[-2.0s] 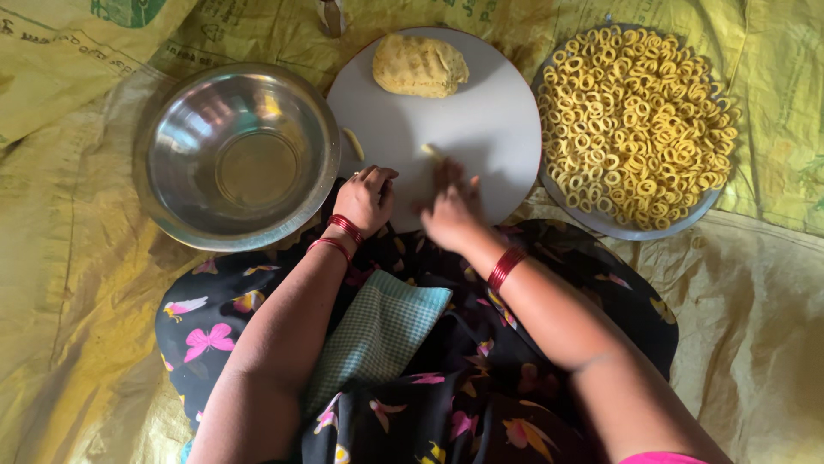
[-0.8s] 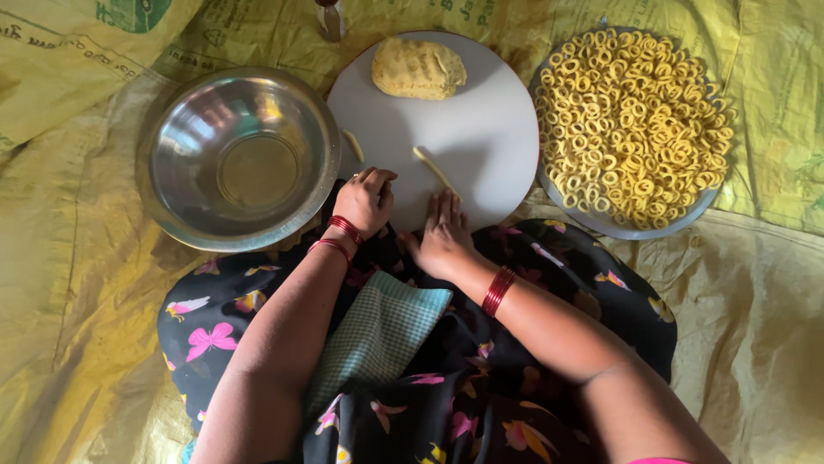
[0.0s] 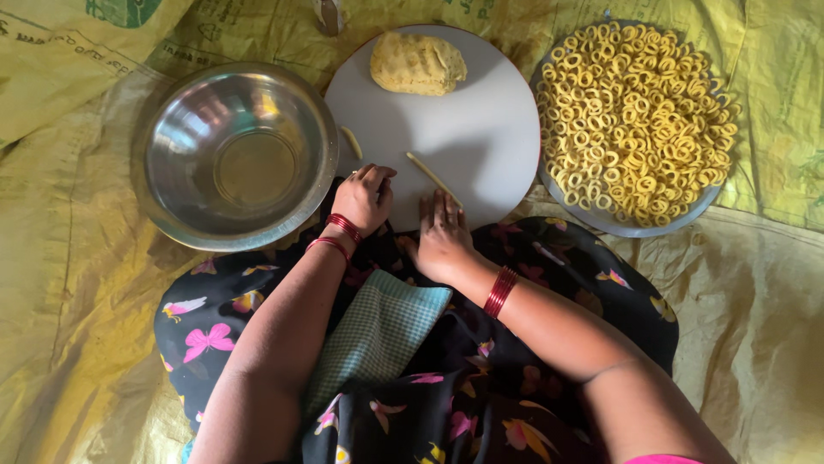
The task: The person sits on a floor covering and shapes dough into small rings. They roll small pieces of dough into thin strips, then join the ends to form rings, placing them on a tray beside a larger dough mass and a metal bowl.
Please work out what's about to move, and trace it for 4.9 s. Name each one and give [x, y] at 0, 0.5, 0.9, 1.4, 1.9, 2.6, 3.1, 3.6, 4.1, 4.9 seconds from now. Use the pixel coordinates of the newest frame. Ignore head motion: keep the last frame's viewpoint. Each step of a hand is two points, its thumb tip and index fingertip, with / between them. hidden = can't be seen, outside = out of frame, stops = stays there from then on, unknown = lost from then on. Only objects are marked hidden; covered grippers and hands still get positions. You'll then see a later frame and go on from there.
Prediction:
thin dough strip: [434, 178] [448, 159] [433, 172] [456, 166] [460, 152] [461, 160] [442, 167] [422, 174] [464, 156] [446, 156]
right hand: [401, 239]/[428, 193] [431, 207]/[455, 171] [413, 222]/[430, 178] [406, 226]/[435, 182] [435, 186]/[464, 143] [445, 185]/[476, 144] [410, 219]/[422, 184] [404, 220]/[418, 172] [451, 166]/[479, 125] [423, 196]/[443, 144]

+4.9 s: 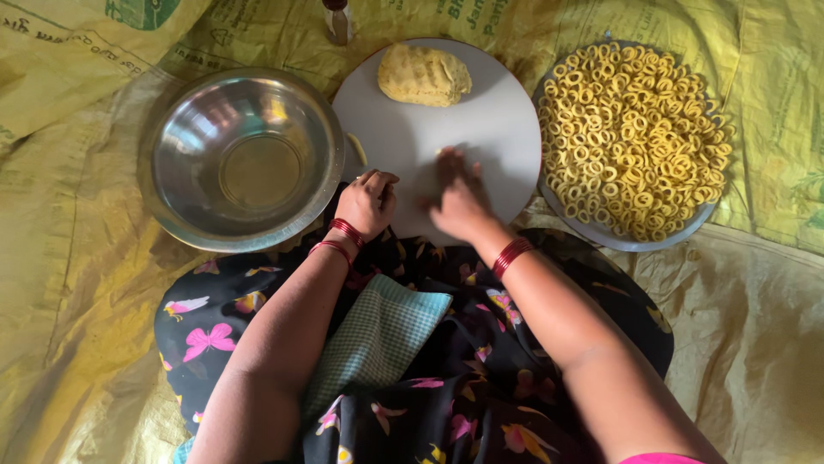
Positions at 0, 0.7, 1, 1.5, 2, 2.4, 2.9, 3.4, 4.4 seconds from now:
thin dough strip: [448, 164] [434, 168] [459, 156] [438, 179] [458, 153] [467, 150] [445, 169] [462, 156] [443, 177]
right hand: [424, 202]/[445, 152] [414, 223]/[425, 173] [447, 187]/[472, 141] [402, 238]/[429, 192] [436, 192]/[466, 148] [453, 179]/[487, 140] [412, 230]/[444, 186] [431, 211]/[471, 173] [408, 255]/[435, 209]

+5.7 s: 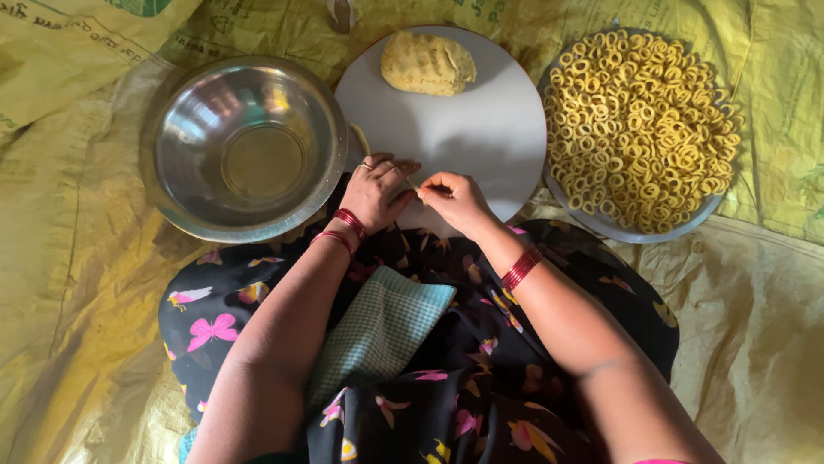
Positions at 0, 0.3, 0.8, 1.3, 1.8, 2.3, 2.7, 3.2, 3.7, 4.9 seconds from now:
thin dough strip: [418, 189] [424, 198] [449, 180] hidden hidden hidden [469, 156] [472, 154] [466, 149] [467, 149]
left hand: [407, 198]/[415, 168] [409, 196]/[412, 182] [392, 171]/[393, 152] [389, 167]/[382, 147] [394, 176]/[392, 154] [391, 173]/[393, 153] [395, 174]/[396, 159] [390, 178]/[404, 171] [388, 185]/[404, 180] [387, 186]/[403, 176]
right hand: [422, 193]/[423, 193] [423, 194]/[423, 194] [486, 145]/[498, 138] [435, 197]/[452, 168] [411, 219]/[424, 168] [413, 212]/[432, 161] [452, 177]/[484, 133] [457, 175]/[488, 129] [450, 180]/[479, 134] [452, 181]/[488, 142]

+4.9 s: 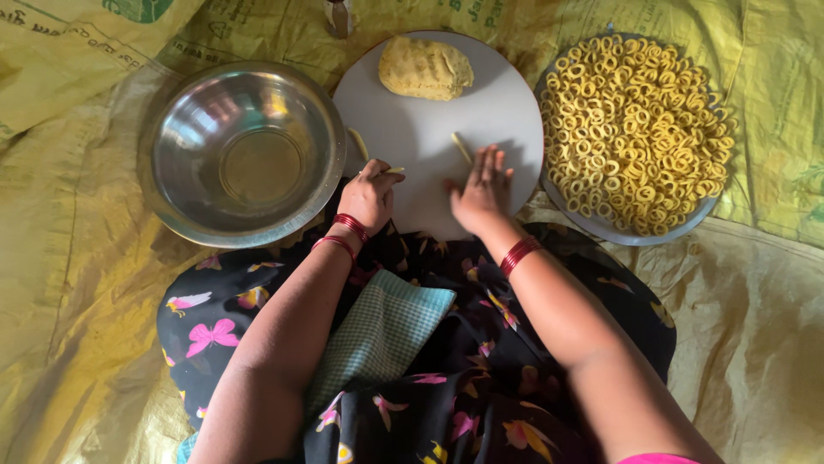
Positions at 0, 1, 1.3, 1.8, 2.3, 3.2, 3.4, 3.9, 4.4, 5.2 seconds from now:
thin dough strip: [465, 152] [438, 172] [431, 165] [453, 157] [474, 149] [488, 146] [491, 149] [474, 144] [455, 163] [463, 154]
short dough piece: [393, 171] [376, 157] [379, 155] [379, 160] hidden hidden hidden [382, 168] stops
left hand: [386, 189]/[401, 179] [380, 185]/[381, 155] [380, 187]/[382, 155] [381, 188]/[386, 163] stops
right hand: [450, 183]/[486, 146] [406, 236]/[434, 192] [407, 217]/[417, 177] [416, 209]/[426, 162] [480, 160]/[513, 128] [496, 147]/[521, 122] [542, 126]/[559, 115] [441, 179]/[473, 145] [407, 227]/[433, 185] [434, 193]/[467, 157]

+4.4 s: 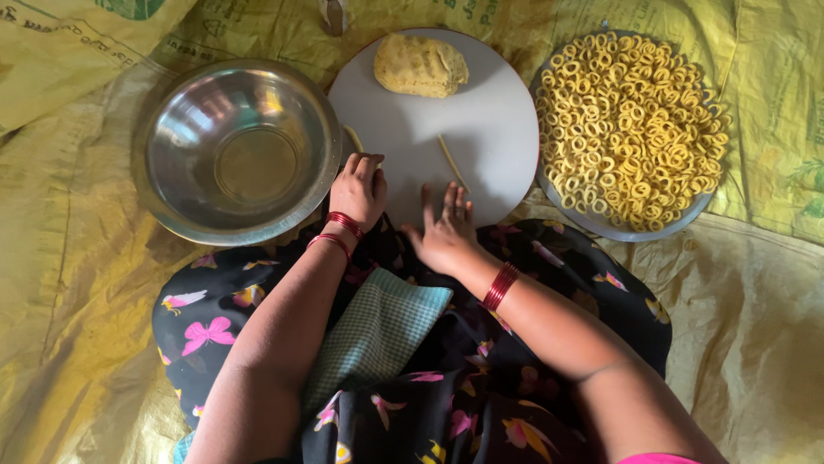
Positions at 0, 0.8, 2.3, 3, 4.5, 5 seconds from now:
thin dough strip: [452, 161] [460, 151] [424, 167] [413, 185] [417, 179] [410, 178]
left hand: [378, 173]/[380, 158] [377, 175]/[381, 159] [395, 184]/[409, 175] [391, 171]/[395, 158] [403, 188]/[402, 161] [397, 180]/[399, 156]
right hand: [404, 225]/[430, 183] [431, 190]/[463, 155] [432, 170]/[429, 167] [418, 191]/[417, 189] [412, 183]/[406, 166] [415, 182]/[409, 162]

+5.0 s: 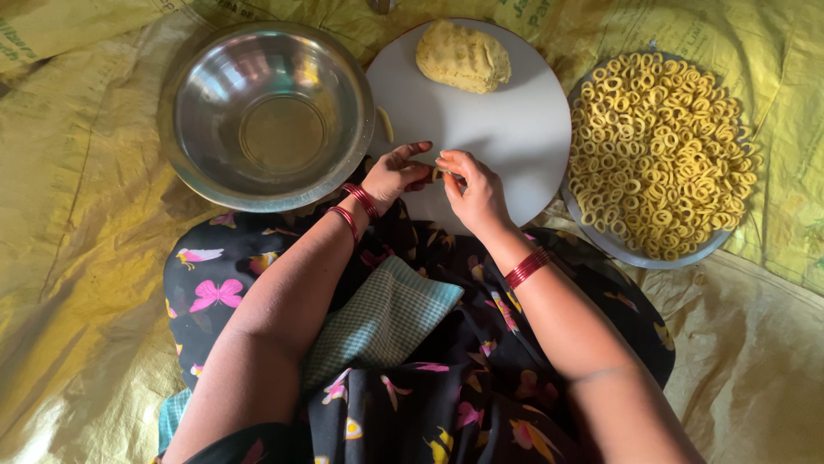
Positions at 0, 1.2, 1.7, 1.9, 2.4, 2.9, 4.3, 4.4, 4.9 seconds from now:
thin dough strip: [436, 170] [419, 160] [419, 166] [417, 167] [414, 168] [416, 164] [418, 160] [416, 162] [413, 167]
small dough scrap: hidden [445, 177] [467, 181] stops
left hand: [425, 170]/[430, 147] [409, 144]/[415, 136] [416, 155]/[421, 139] [404, 140]/[420, 141] [412, 155]/[419, 143] [404, 145]/[415, 142] [408, 148]/[420, 141] [408, 147]/[420, 141] [402, 142]/[410, 157]
right hand: [445, 175]/[444, 153] [449, 176]/[451, 152] [468, 168]/[464, 158] stops

